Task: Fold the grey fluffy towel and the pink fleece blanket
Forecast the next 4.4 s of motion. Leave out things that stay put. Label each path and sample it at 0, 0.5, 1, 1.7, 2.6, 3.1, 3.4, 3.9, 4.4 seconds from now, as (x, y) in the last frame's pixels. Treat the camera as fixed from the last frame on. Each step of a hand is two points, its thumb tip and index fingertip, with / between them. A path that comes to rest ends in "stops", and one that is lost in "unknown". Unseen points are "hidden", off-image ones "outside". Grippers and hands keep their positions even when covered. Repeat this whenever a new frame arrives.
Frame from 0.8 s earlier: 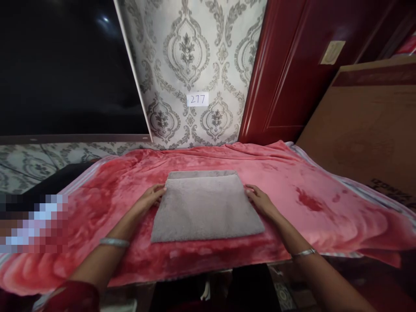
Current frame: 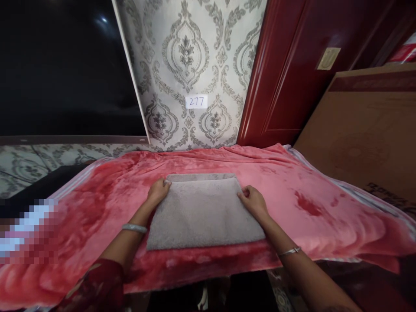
left hand: (170, 183)/(165, 185) (169, 182)/(166, 187) (169, 183)/(166, 189) (168, 183)/(166, 190) (186, 208)/(182, 191) (188, 202)/(187, 188) (189, 202)/(188, 188) (170, 197)/(169, 186) (175, 229)/(175, 211)
right hand: (239, 193)/(241, 193) (241, 195)/(243, 199) (241, 202)/(249, 210) (249, 226)/(256, 236) (241, 189)/(242, 196) (197, 205)/(197, 190) (225, 194)/(229, 181) (224, 194)/(228, 182) (192, 211)/(193, 194)

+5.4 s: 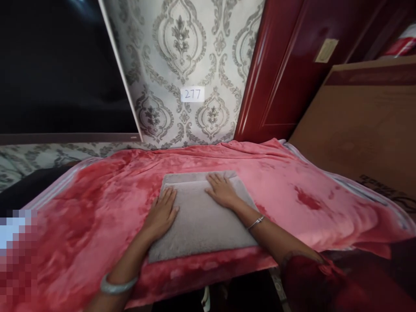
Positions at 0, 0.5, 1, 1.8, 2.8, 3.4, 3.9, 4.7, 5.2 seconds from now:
grey fluffy towel: (203, 214) (208, 214) (208, 213) (211, 148) (207, 219) stops
left hand: (176, 207)/(176, 191) (171, 201)/(166, 187) (174, 187)/(169, 183) (153, 165)/(155, 162) (201, 214)/(194, 194) (182, 204)/(177, 191) (186, 205)/(183, 190) (200, 240)/(195, 215) (184, 234)/(180, 214)
right hand: (204, 190)/(206, 178) (237, 183)/(239, 174) (237, 184)/(238, 177) (261, 161)/(263, 155) (213, 207)/(212, 190) (190, 194)/(187, 182) (218, 190)/(221, 179) (212, 219)/(210, 201) (249, 215)/(248, 198)

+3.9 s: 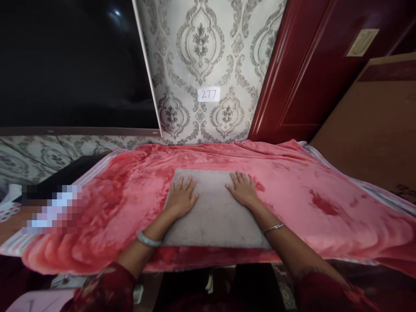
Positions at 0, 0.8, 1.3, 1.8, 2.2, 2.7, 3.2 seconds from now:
grey fluffy towel: (214, 207) (214, 207) (214, 207) (212, 208) (212, 208) (214, 207) (228, 206)
left hand: (196, 194)/(194, 181) (206, 224)/(204, 203) (192, 218)/(190, 201) (177, 190)/(175, 186) (180, 194)/(180, 189) (180, 193)/(179, 186) (201, 201)/(200, 198)
right hand: (226, 185)/(231, 174) (219, 209)/(218, 193) (256, 210)/(257, 195) (248, 196)/(251, 181) (253, 194)/(249, 183) (248, 186)/(241, 177) (269, 168)/(266, 167)

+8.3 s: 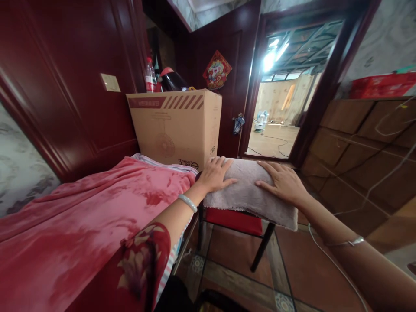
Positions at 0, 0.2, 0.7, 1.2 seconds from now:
left hand: (238, 181)/(232, 161) (237, 181)/(231, 161) (213, 198)/(215, 173) (73, 265)/(85, 263)
right hand: (255, 181)/(257, 162) (255, 180)/(257, 163) (256, 181)/(259, 166) (196, 225)/(190, 208)

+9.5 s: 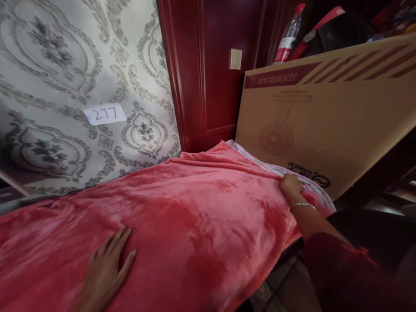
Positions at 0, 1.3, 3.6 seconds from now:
pink fleece blanket: (143, 243) (135, 238) (165, 218)
left hand: (131, 249)/(130, 230) (196, 305)/outside unknown
right hand: (285, 179)/(285, 178) (303, 167)/(309, 167) unknown

